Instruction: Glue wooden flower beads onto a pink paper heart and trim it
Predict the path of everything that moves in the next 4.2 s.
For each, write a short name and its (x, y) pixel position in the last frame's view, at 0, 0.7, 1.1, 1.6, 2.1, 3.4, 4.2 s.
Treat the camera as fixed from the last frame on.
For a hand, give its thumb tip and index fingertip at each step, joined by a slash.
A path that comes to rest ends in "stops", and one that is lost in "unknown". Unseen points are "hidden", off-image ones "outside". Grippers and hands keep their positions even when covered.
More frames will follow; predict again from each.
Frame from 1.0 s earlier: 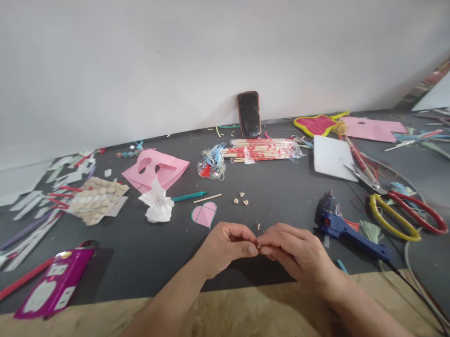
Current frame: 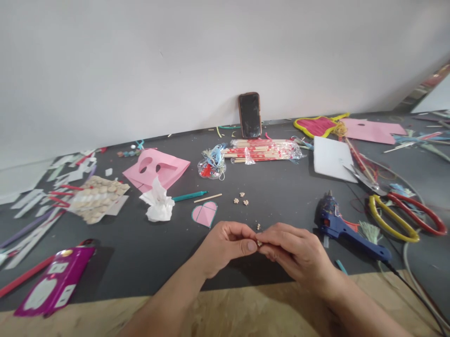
left hand: (261, 246)/(260, 244) (263, 247)/(258, 248) (262, 247)/(258, 247) (263, 247)/(258, 251) (262, 245)/(258, 247) (248, 238)/(250, 243) (245, 230)/(246, 220)
right hand: (265, 245)/(255, 241) (266, 244)/(258, 249) (266, 244)/(259, 247) (265, 244)/(258, 250) (264, 245)/(256, 243) (323, 235)/(311, 228) (349, 239)/(340, 222)

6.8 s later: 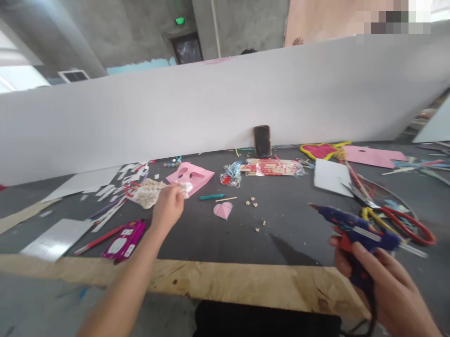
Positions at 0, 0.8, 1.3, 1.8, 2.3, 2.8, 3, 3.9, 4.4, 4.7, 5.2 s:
blue hot glue gun: hidden (358, 258) (394, 254) (377, 216) (309, 197) (308, 198) (308, 197) (287, 211) stops
crumpled white tissue: (184, 189) (304, 256) (198, 185) (184, 203) (176, 205) stops
tiny wooden piece: hidden hidden hidden hidden hidden (264, 224) (262, 220) (251, 205) stops
left hand: (186, 193)/(188, 191) (311, 240)/(302, 243) (195, 182)/(196, 177) (185, 202)/(183, 192) (258, 214)/(264, 218) (263, 216)/(266, 225) (261, 209)/(262, 214) (249, 201)/(249, 206) stops

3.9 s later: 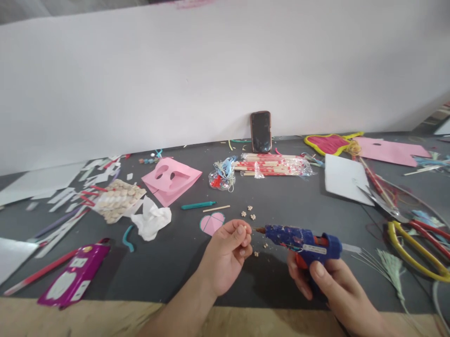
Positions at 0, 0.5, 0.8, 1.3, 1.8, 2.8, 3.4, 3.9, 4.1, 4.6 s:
blue hot glue gun: (304, 243) (302, 244) (302, 244) (301, 243) (301, 242) (302, 243) (345, 222) (332, 226) stops
tiny wooden piece: (250, 230) (252, 232) (252, 232) (251, 231) (251, 231) (251, 231) (240, 225) (236, 221) (238, 226) (243, 229)
left hand: (247, 225)/(247, 229) (249, 226)/(248, 230) (248, 225)/(248, 231) (248, 225)/(248, 231) (247, 224)/(247, 232) (247, 224)/(247, 231) (240, 224)/(241, 229) (234, 222)/(235, 226) (236, 224)/(237, 230) (242, 228)/(243, 233)
right hand: (311, 260)/(294, 269) (308, 260)/(293, 271) (307, 259)/(293, 273) (307, 261)/(295, 276) (305, 261)/(296, 276) (306, 260)/(296, 275) (336, 234)/(331, 219) (296, 251)/(293, 247) (260, 260)/(265, 259) (263, 251)/(261, 254)

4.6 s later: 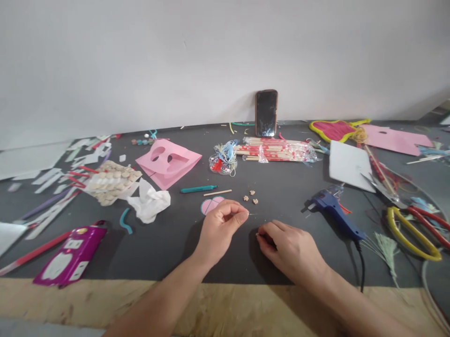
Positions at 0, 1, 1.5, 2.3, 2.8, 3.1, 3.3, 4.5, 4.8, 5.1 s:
tiny wooden piece: (248, 213) (261, 231) hidden hidden hidden hidden hidden hidden hidden hidden
left hand: (247, 212)/(248, 216) (264, 229)/(259, 234) (265, 229)/(258, 234) (265, 231)/(264, 232) (264, 230)/(264, 240) (265, 230)/(263, 242) (264, 230)/(263, 241) (263, 228)/(265, 235) (265, 230)/(265, 239) (265, 230)/(265, 240)
right hand: (266, 234)/(264, 237) (272, 232)/(266, 235) (272, 232)/(265, 234) (272, 234)/(264, 235) (271, 236)/(263, 234) (270, 235)/(262, 234) (271, 235)/(264, 234) (269, 235)/(264, 225) (270, 234)/(264, 233) (269, 235)/(263, 236)

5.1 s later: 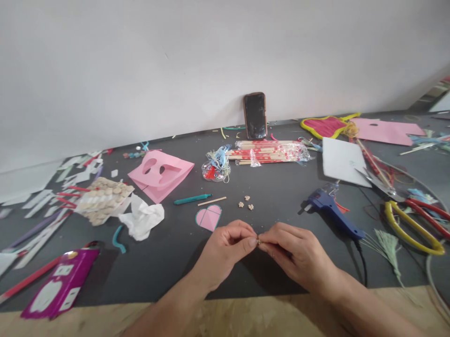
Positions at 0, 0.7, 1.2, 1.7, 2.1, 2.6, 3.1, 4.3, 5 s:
wooden flower bead: (258, 241) (259, 242) (259, 243) (260, 242) (258, 240) (257, 246) (248, 228) hidden hidden
left hand: (259, 238)/(260, 249) (259, 236)/(259, 249) (259, 238)/(259, 248) (258, 237)/(260, 246) (256, 235)/(258, 244) (253, 241)/(257, 245) (244, 228)/(248, 234) (248, 234)/(252, 227) (270, 240)/(273, 252)
right hand: (264, 243)/(258, 244) (266, 243)/(259, 243) (265, 243)/(258, 246) (266, 244)/(257, 238) (274, 239)/(264, 233) (278, 228)/(267, 230) (277, 256)/(268, 255) (426, 255)/(388, 238) (325, 256)/(308, 244)

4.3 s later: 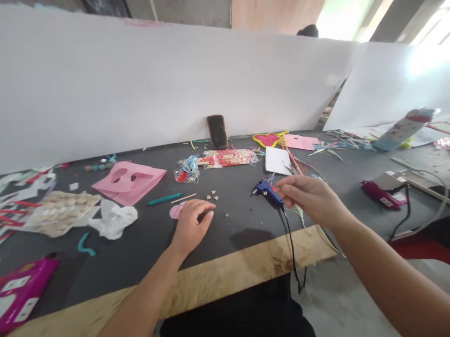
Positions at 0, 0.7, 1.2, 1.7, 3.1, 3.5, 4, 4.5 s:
wooden flower bead: hidden hidden (211, 220) (226, 198) stops
left hand: (211, 211)/(215, 207) (225, 209)/(227, 217) (215, 208)/(216, 217) (221, 202)/(224, 194) (190, 224)/(196, 213) (212, 221)/(216, 216) (225, 210)/(228, 215) (214, 204)/(216, 207)
right hand: (280, 186)/(276, 188) (240, 193)/(239, 197) (368, 215)/(350, 222) (326, 219)/(321, 212) (234, 205)/(231, 200) (263, 206)/(257, 198) (279, 204)/(273, 197) (266, 195)/(259, 191)

